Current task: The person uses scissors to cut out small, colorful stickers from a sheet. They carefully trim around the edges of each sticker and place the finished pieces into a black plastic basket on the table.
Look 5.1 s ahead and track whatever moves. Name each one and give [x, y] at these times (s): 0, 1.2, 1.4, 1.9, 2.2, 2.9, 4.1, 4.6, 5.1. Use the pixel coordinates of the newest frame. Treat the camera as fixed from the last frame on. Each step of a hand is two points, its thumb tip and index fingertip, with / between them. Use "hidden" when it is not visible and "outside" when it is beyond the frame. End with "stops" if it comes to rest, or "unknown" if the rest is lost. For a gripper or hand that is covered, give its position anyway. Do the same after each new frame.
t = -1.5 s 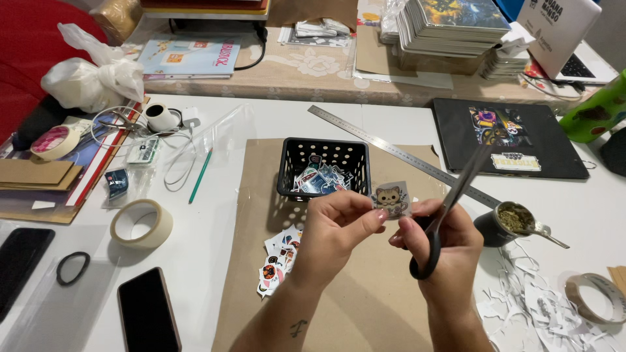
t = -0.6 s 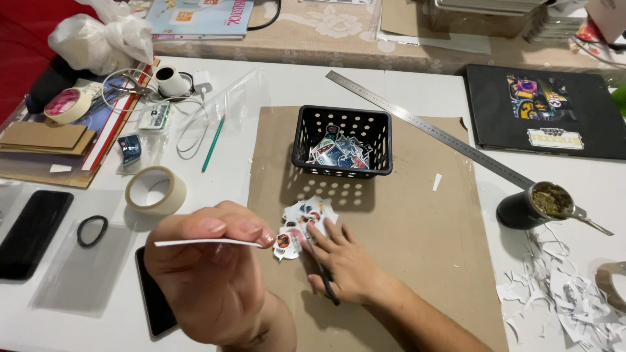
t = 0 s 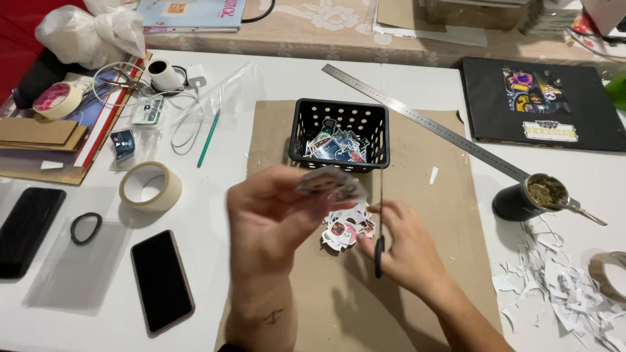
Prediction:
black-handled scissors: [379, 230] [408, 248] [396, 232] [387, 229] [384, 229] [367, 220] [366, 219] stops
cartoon character sticker: [331, 185] [421, 218] [408, 198] [400, 196] [395, 195] [372, 179] [364, 177] stops
mate cup with metal straw: [531, 198] [531, 198] [531, 198] [537, 197] [537, 197] [495, 291] [457, 335] [512, 203] [529, 190]
pile of colorful uncut stickers: [346, 225] [371, 218] stops
left hand: [334, 207]/[327, 180] [421, 225]/[425, 222] [405, 204]/[409, 205] [397, 203]/[398, 206] [393, 201]/[394, 206] [368, 186]/[372, 186] [362, 184]/[366, 187] [362, 182]/[365, 185] [361, 182]/[360, 187]
right hand: [358, 237]/[370, 211] [423, 294]/[414, 255] [547, 265]/[583, 249] [528, 212]/[555, 182] [522, 209]/[552, 176] [446, 309]/[517, 257] outside/[514, 342] [492, 207]/[540, 187] [511, 186]/[559, 182]

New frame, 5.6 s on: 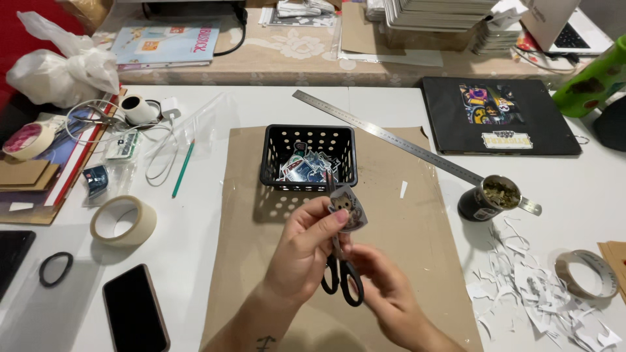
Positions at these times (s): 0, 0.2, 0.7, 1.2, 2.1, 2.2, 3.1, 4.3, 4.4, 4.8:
black-handled scissors: [337, 250] [324, 261] [407, 200] [420, 206] [363, 228] [365, 228] [370, 229] [365, 229] [364, 229] [359, 232]
cartoon character sticker: [347, 208] [335, 206] [351, 202] [349, 198] [344, 197] [346, 197] [350, 200] [344, 192] stops
left hand: [344, 214]/[344, 220] [334, 211]/[327, 224] [347, 208]/[341, 220] [348, 207]/[343, 211] [344, 205]/[332, 229] [346, 206]/[339, 225] [351, 208]/[348, 220] [344, 198]/[340, 207] [342, 196]/[339, 205] [333, 191]/[332, 198]
right hand: [359, 279]/[346, 250] [320, 287]/[322, 254] [382, 228]/[392, 198] [387, 241]/[396, 215] [332, 247]/[345, 251] [334, 245]/[349, 250] [342, 243]/[347, 240] [340, 247]/[351, 251] [339, 248]/[351, 251] [343, 258]/[345, 256]

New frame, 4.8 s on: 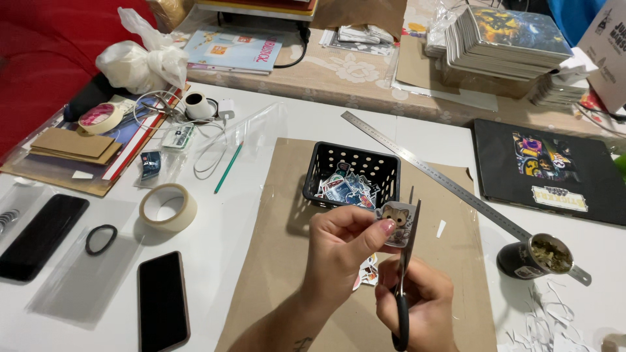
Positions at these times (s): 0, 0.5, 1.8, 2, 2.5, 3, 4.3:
black-handled scissors: [404, 269] [396, 275] [408, 275] [415, 272] [421, 266] [420, 264] [404, 272]
cartoon character sticker: [397, 224] [400, 226] [408, 231] [404, 232] [405, 235] [403, 232] [390, 221]
left hand: [390, 224]/[387, 231] [387, 221]/[388, 226] [401, 234]/[401, 236] [404, 243]/[395, 248] [414, 249]/[402, 265] [412, 246]/[400, 258] [381, 224]/[376, 222]
right hand: [383, 292]/[386, 291] [376, 299]/[382, 297] [386, 292]/[388, 297] [387, 287]/[402, 296] [393, 281]/[405, 293] [393, 281]/[406, 288] [381, 298]/[391, 298]

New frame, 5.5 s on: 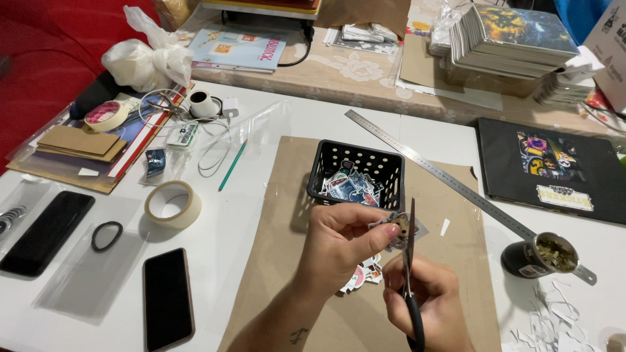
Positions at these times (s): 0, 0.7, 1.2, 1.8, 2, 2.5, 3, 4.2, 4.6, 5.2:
black-handled scissors: [409, 272] [415, 272] [426, 266] [426, 264] [424, 264] [419, 265] [408, 269] [407, 273] [410, 272] [423, 269]
cartoon character sticker: [401, 230] [408, 232] [413, 237] [412, 237] [409, 234] [405, 227] [392, 221] [396, 232] [398, 233] [411, 245]
left hand: [396, 230]/[398, 222] [402, 233]/[404, 228] [416, 247]/[416, 252] [416, 248]/[413, 252] [410, 241]/[411, 239] [401, 231]/[389, 239] [389, 221]/[379, 226] [395, 229]/[397, 228] [399, 232]/[403, 225] [415, 252]/[407, 261]
right hand: [387, 292]/[398, 293] [392, 291]/[400, 291] [398, 283]/[408, 291] [402, 284]/[409, 290] [398, 283]/[412, 292] [396, 285]/[404, 288] [386, 294]/[395, 294] [386, 295]/[394, 296] [389, 293]/[399, 294] [396, 287]/[404, 293]

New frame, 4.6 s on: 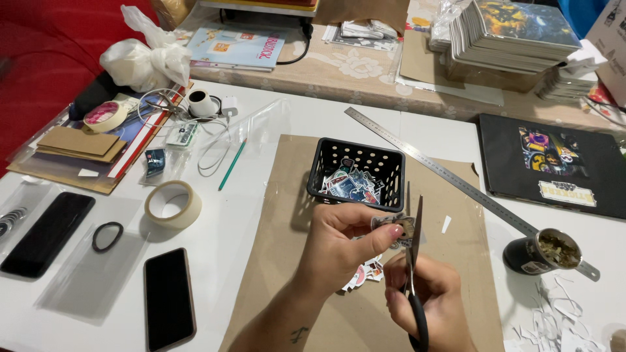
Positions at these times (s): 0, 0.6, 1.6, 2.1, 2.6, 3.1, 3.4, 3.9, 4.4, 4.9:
black-handled scissors: [411, 270] [423, 267] [414, 267] [419, 268] [421, 267] [419, 268] [413, 268] [406, 270] stops
cartoon character sticker: [397, 231] [410, 243] [394, 230] [401, 241] [405, 244] [399, 238] [392, 231] [384, 225] [387, 236] [388, 240]
left hand: [399, 230]/[403, 223] [415, 250]/[407, 258] [393, 228]/[395, 226] [401, 241]/[400, 241] [407, 247]/[405, 247] [400, 237]/[404, 234] [392, 230]/[400, 220] [388, 223]/[393, 218] [392, 235]/[400, 223] [392, 240]/[400, 226]

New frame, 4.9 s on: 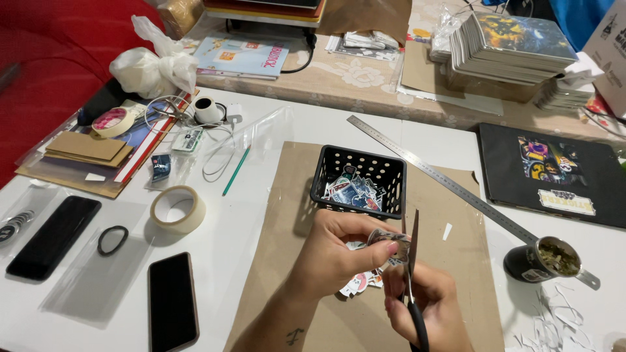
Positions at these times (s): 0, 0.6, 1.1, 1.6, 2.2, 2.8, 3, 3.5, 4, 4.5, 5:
black-handled scissors: [408, 281] [411, 278] [412, 276] [416, 274] [414, 269] [416, 271] [415, 272] [450, 298] [498, 351] [425, 311] [457, 340]
cartoon character sticker: [390, 246] [393, 248] [395, 251] [399, 252] [401, 254] [398, 249] [396, 244] [434, 273] [457, 283] [351, 190] hidden
left hand: [395, 246]/[402, 233] [399, 246]/[401, 236] [403, 249]/[405, 242] [409, 250]/[411, 249] [409, 254]/[410, 250] [404, 247]/[407, 240] [401, 242]/[402, 242] [437, 272]/[431, 274] [461, 282]/[462, 281] [353, 194]/[350, 186] [357, 185]/[355, 181]
right hand: [387, 299]/[400, 301] [390, 294]/[402, 297] [391, 291]/[400, 295] [396, 288]/[401, 294] [394, 285]/[403, 291] [396, 287]/[402, 291] [397, 291]/[403, 294] [428, 314]/[441, 322] outside [417, 318]/[404, 310] [432, 340]/[438, 331]

